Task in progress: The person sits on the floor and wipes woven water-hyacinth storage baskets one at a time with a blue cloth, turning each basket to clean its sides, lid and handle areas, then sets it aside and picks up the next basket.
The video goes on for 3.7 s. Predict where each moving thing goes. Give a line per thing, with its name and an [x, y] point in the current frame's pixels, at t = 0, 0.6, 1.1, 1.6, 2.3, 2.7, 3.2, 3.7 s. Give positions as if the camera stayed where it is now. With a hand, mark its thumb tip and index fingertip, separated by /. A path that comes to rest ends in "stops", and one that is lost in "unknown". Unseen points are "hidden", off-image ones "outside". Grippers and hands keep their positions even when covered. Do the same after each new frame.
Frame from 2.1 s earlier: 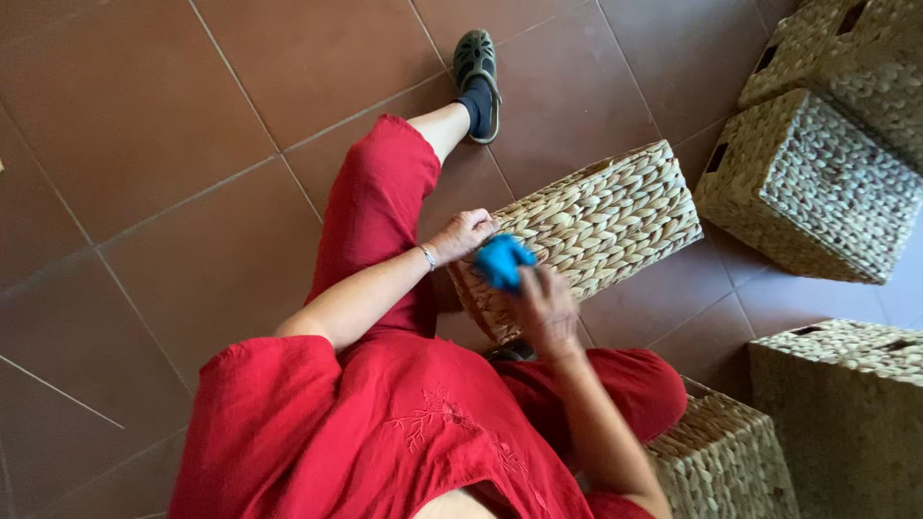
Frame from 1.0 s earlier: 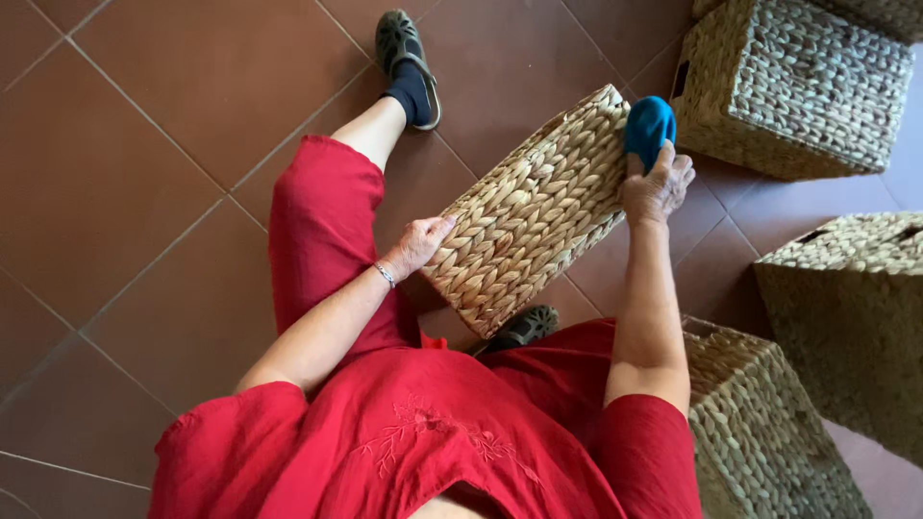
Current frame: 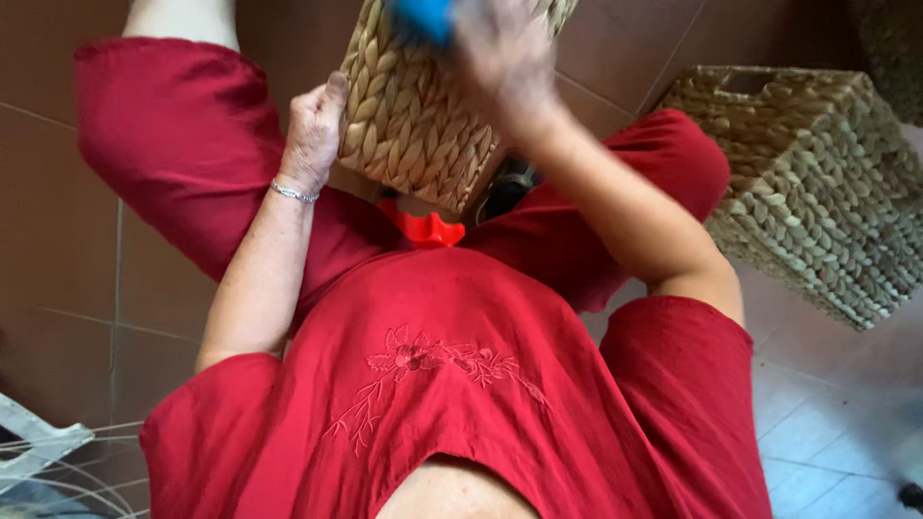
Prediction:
blue cloth: [392, 125] [415, 145] [457, 121] [455, 109] [455, 126] [454, 134] [461, 149] [458, 220]
woven water-hyacinth basket: [433, 101] [444, 82] [493, 61] [500, 7] [489, 16] [476, 12] [484, 46] [496, 111]
left hand: [337, 78]/[354, 109] [421, 182]/[409, 105] [437, 153]/[429, 100] [444, 142]/[430, 87] [442, 155]/[428, 104] [441, 164]/[429, 113] [448, 178]/[437, 128] [434, 237]/[441, 208]

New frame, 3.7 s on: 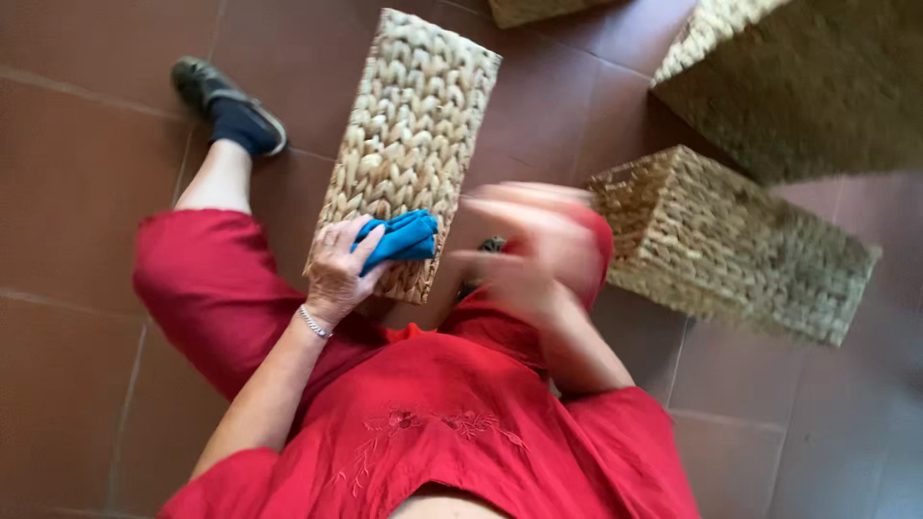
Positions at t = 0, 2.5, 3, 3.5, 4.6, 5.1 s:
blue cloth: [399, 239] hidden [380, 138] [355, 159] [415, 94] [388, 223]
woven water-hyacinth basket: [407, 151] [399, 173] [396, 187] [406, 148] [408, 143] [414, 117]
left hand: [385, 263]/[382, 226] [321, 190]/[332, 210] [317, 186]/[336, 202] [306, 181]/[332, 190] [326, 195]/[339, 206] [337, 111]/[355, 119]

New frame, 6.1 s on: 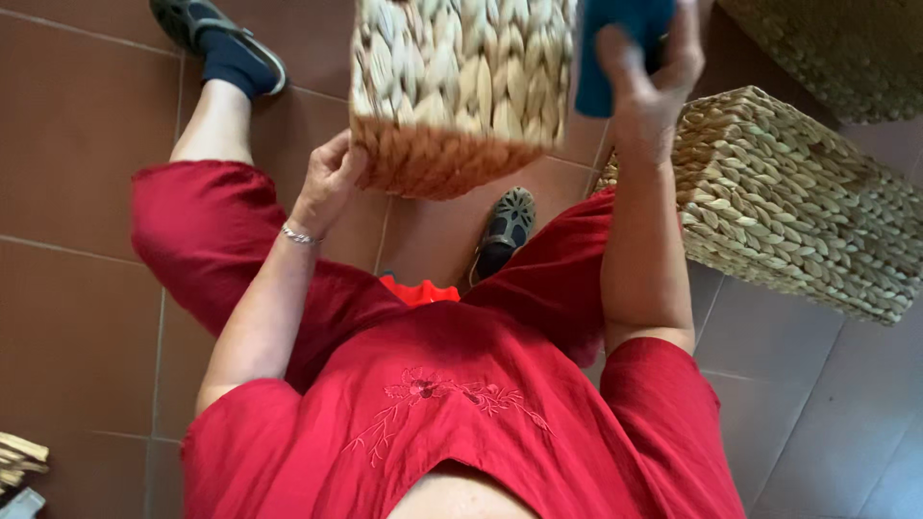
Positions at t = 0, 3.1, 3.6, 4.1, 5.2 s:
blue cloth: [613, 43] hidden [350, 212] outside [340, 217]
woven water-hyacinth basket: [459, 87] [406, 126] [402, 81] [390, 108] [364, 74]
left hand: [367, 140]/[382, 122] [309, 135]/[345, 139] [275, 122]/[326, 128] [286, 143]/[326, 148] [279, 151]/[301, 144]

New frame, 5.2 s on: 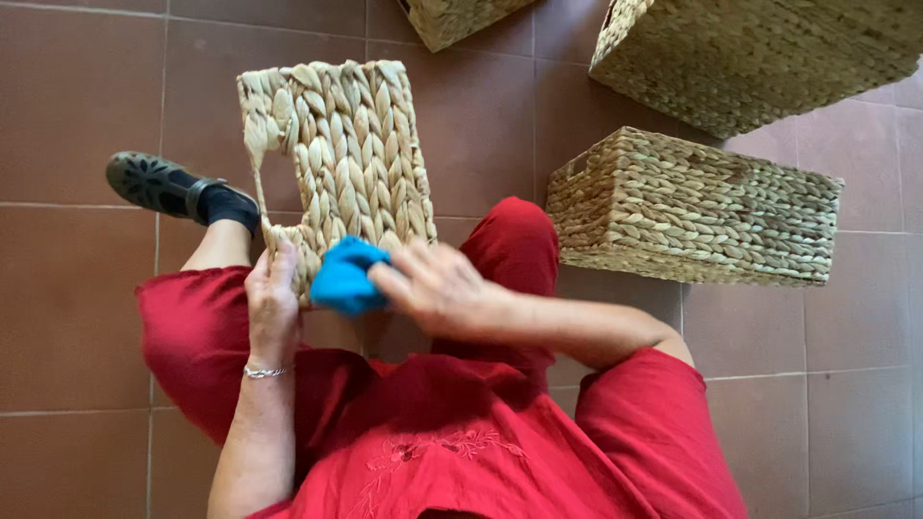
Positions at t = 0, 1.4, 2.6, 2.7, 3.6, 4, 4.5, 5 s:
blue cloth: [348, 277] [362, 217] [366, 74] [370, 49] [343, 67] [336, 248] [341, 76] [350, 115]
woven water-hyacinth basket: [343, 176] [363, 159] [372, 173] [374, 172] [373, 172] [368, 150] [377, 171] [373, 164]
left hand: [286, 247]/[302, 239] [293, 234]/[320, 233] [340, 237]/[351, 254] [340, 241]/[350, 255] [303, 230]/[343, 224] [297, 225]/[339, 226] [308, 230]/[340, 220] [312, 226]/[338, 214]
right hand: [398, 297]/[383, 275] [406, 238]/[386, 212] [392, 110]/[391, 63] [388, 83]/[394, 37] [367, 110]/[365, 64] [379, 248]/[351, 219] [364, 109]/[369, 62] [379, 131]/[378, 93]

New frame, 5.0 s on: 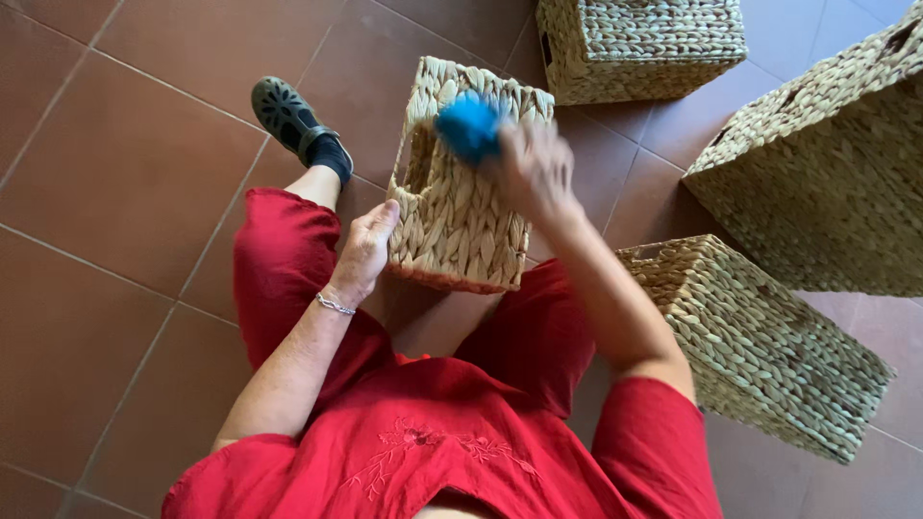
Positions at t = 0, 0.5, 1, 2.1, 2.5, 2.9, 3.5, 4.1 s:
blue cloth: [470, 127] [430, 238] [490, 81] [445, 142] [421, 286] [427, 413] [549, 327] [560, 279]
woven water-hyacinth basket: [467, 176] [464, 166] [441, 195] [422, 196] [421, 201] [411, 287] [453, 288] [475, 189]
left hand: [391, 205]/[415, 206] [389, 208]/[406, 208] [367, 217]/[392, 225] [341, 219]/[364, 227] [338, 230]/[367, 232] [336, 237]/[372, 228] [409, 180]/[428, 187] [405, 247]/[415, 249]
right hand: [487, 150]/[503, 119] [467, 266]/[457, 241] [501, 113]/[519, 81] [454, 184]/[472, 150] [438, 327]/[443, 297] [430, 455]/[447, 423] [553, 338]/[549, 321] [556, 285]/[559, 273]

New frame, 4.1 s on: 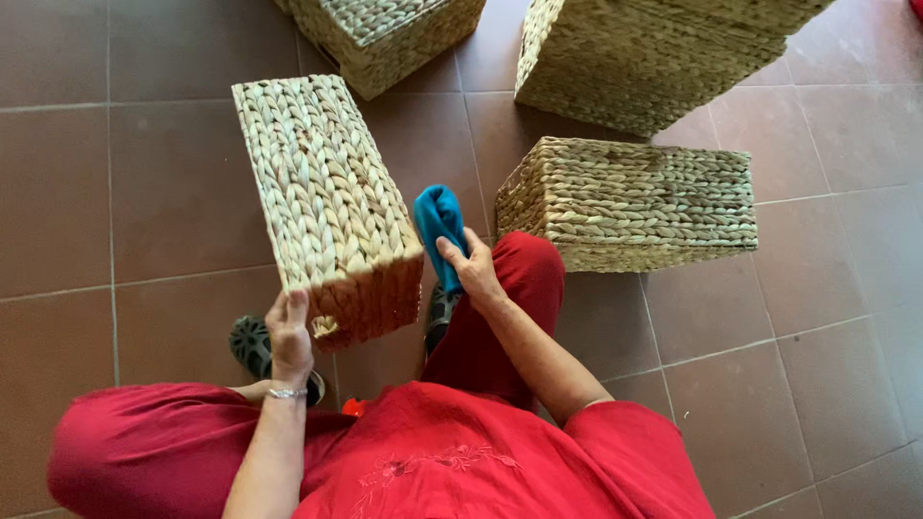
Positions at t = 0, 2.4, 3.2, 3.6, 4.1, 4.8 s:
blue cloth: [441, 234] [348, 201] [326, 222] [313, 234] [416, 197] [401, 150]
woven water-hyacinth basket: [326, 205] [347, 276] [350, 269] [322, 247] [297, 242] [259, 168]
left hand: [296, 290]/[310, 286] [280, 299]/[307, 292] [296, 314]/[312, 335] [251, 292]/[278, 287] [222, 318]/[240, 299] [217, 226]/[241, 211]
right hand: [440, 241]/[439, 229] [378, 197]/[362, 179] unknown

